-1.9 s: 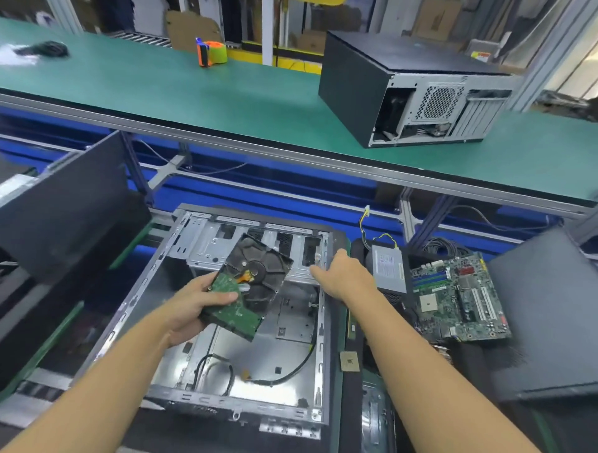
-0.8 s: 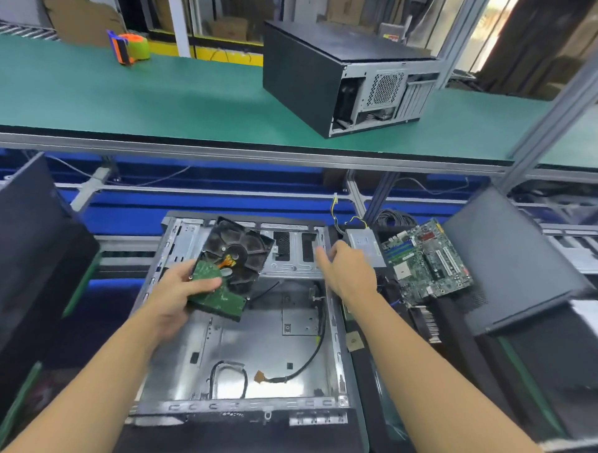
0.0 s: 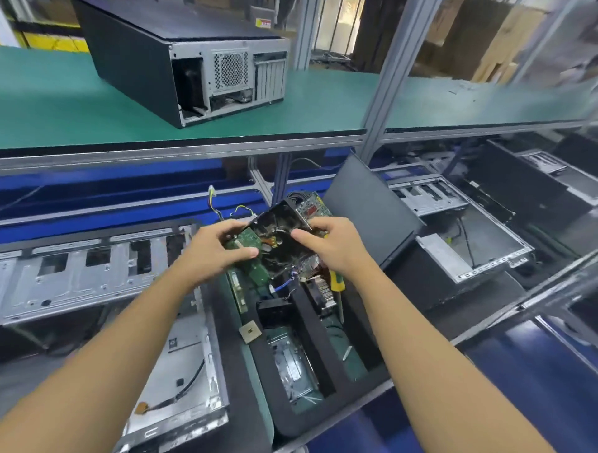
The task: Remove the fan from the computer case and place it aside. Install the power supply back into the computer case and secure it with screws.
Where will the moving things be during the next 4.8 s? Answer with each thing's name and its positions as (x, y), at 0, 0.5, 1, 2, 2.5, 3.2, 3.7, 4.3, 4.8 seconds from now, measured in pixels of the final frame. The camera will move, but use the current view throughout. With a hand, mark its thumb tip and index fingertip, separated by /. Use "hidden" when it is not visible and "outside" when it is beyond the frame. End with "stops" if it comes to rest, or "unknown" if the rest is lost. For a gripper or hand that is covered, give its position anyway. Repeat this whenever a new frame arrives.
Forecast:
black hard drive with green circuit board: (271, 243) (332, 268) (349, 287) (343, 317) (345, 325) stops
green and yellow screwdriver: (337, 285) hidden hidden hidden (363, 305) (290, 267) (299, 280) (168, 366) (174, 380)
left hand: (258, 252)/(254, 225) (314, 275)/(308, 257) (287, 299)/(296, 297) (292, 321)/(298, 323) (304, 305)/(307, 300) (291, 277)/(295, 262) (285, 287)/(281, 258) (170, 401)/(163, 378) (168, 422)/(172, 391)
right hand: (293, 229)/(299, 242) (339, 260)/(359, 261) (355, 283)/(370, 282) (354, 309)/(361, 310) (333, 277)/(333, 273) (298, 265)/(306, 262) (297, 289)/(302, 286) (167, 380)/(181, 369) (175, 396)/(185, 391)

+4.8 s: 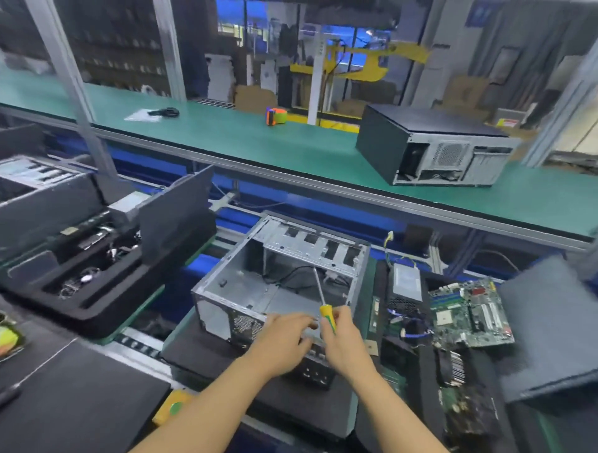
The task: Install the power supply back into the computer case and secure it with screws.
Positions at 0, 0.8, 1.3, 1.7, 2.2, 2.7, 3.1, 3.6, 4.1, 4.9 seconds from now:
green and yellow screwdriver: (326, 310) (253, 360) (224, 367) (227, 362) (264, 367) (320, 384) (376, 381) (446, 398) (594, 392) outside
left hand: (312, 331)/(319, 320) (186, 415)/(185, 407) (177, 431)/(179, 399) (173, 427)/(177, 409) (215, 437)/(216, 451) (270, 436)/(270, 445) (340, 386)/(346, 392) (441, 383)/(447, 380) (572, 378)/(563, 375) (596, 389)/(588, 390)
right hand: (322, 319)/(328, 320) (252, 369)/(260, 363) (222, 377)/(230, 374) (225, 371)/(229, 367) (258, 376)/(262, 375) (315, 392)/(315, 393) (377, 391)/(379, 366) (454, 414)/(448, 406) outside outside

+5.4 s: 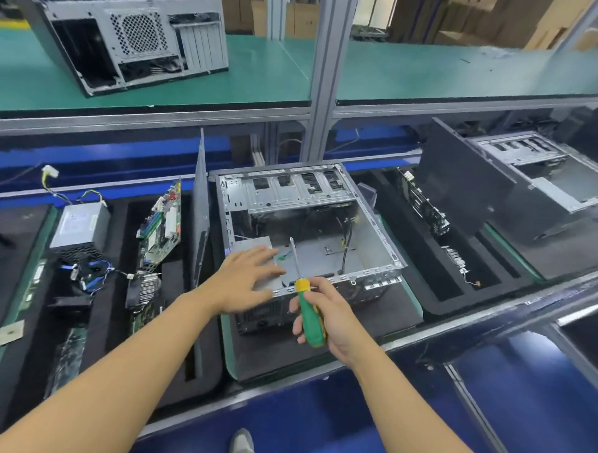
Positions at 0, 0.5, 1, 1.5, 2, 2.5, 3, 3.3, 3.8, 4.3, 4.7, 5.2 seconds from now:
green and yellow screwdriver: (303, 286) (305, 352) (298, 350) (299, 347) (298, 347) (301, 346) (295, 347) stops
left hand: (271, 289)/(286, 270) (283, 303)/(284, 280) (283, 301)/(286, 282) (283, 302)/(286, 270) (276, 305)/(275, 256) (272, 306)/(272, 266) stops
right hand: (300, 293)/(295, 289) (305, 347)/(292, 347) (300, 346)/(286, 343) (297, 347)/(282, 356) (301, 339)/(287, 362) (306, 362)/(289, 369) (300, 371)/(273, 384) (310, 366)/(291, 377) (296, 368)/(310, 378) (304, 362)/(288, 383) (294, 362)/(301, 376) (294, 370)/(308, 379)

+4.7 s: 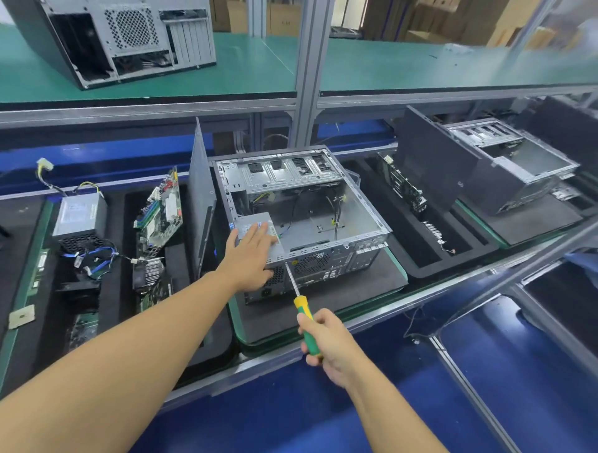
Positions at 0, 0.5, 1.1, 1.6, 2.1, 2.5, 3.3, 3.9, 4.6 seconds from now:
left hand: (272, 270)/(273, 236) (272, 269)/(273, 236) (270, 268)/(274, 237) (270, 268)/(275, 236) (270, 268)/(274, 237) (271, 268)/(273, 237) (273, 268)/(274, 236) (274, 267)/(274, 237) (273, 263)/(276, 251)
right hand: (300, 314)/(307, 326) (301, 319)/(314, 325) (301, 318)/(293, 329) (307, 316)/(287, 333) (306, 308)/(288, 328) (297, 313)/(308, 324) (307, 308)/(293, 329) (306, 313)/(292, 328) (293, 316)/(304, 317)

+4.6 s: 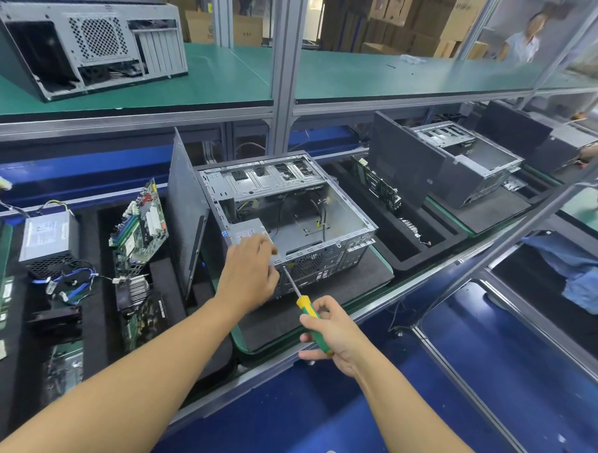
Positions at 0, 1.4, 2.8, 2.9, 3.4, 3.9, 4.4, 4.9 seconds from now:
green and yellow screwdriver: (304, 303) (307, 303) (268, 341) (265, 340) (266, 340) (268, 345) (268, 338) (267, 338)
left hand: (273, 268)/(274, 255) (289, 267)/(291, 269) (259, 324)/(265, 326) (257, 324)/(263, 326) (258, 321)/(265, 327) (270, 337)/(274, 351) (279, 339)/(277, 352) (283, 338)/(279, 352)
right hand: (298, 318)/(308, 317) (308, 325)/(314, 322) (273, 353)/(267, 348) (271, 353)/(265, 347) (270, 355)/(268, 345) (269, 352)/(272, 356) (271, 365)/(285, 366) (269, 365)/(281, 357)

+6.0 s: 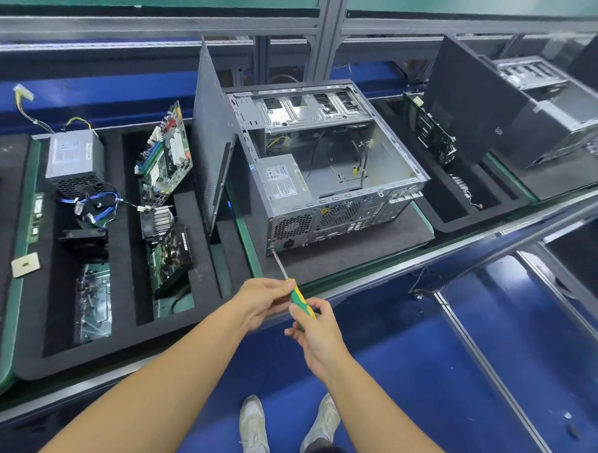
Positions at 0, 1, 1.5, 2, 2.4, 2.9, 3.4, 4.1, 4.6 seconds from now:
green and yellow screwdriver: (293, 290) (292, 284) (295, 290) (290, 286) (291, 286) (293, 284) (294, 285) (406, 232) (510, 177)
left hand: (295, 285)/(295, 288) (301, 287)/(300, 295) (301, 281)/(301, 292) (303, 288)/(300, 297) (293, 289)/(299, 288) (293, 286)/(297, 280) (278, 252)/(276, 254) (335, 270)/(345, 262) (444, 202)/(448, 203)
right hand: (292, 303)/(299, 304) (293, 312)/(303, 305) (297, 312)/(303, 308) (292, 311)/(297, 311) (304, 301)/(294, 309) (308, 302)/(295, 309) (298, 310)/(308, 300) (412, 255)/(403, 242) (519, 196)/(506, 186)

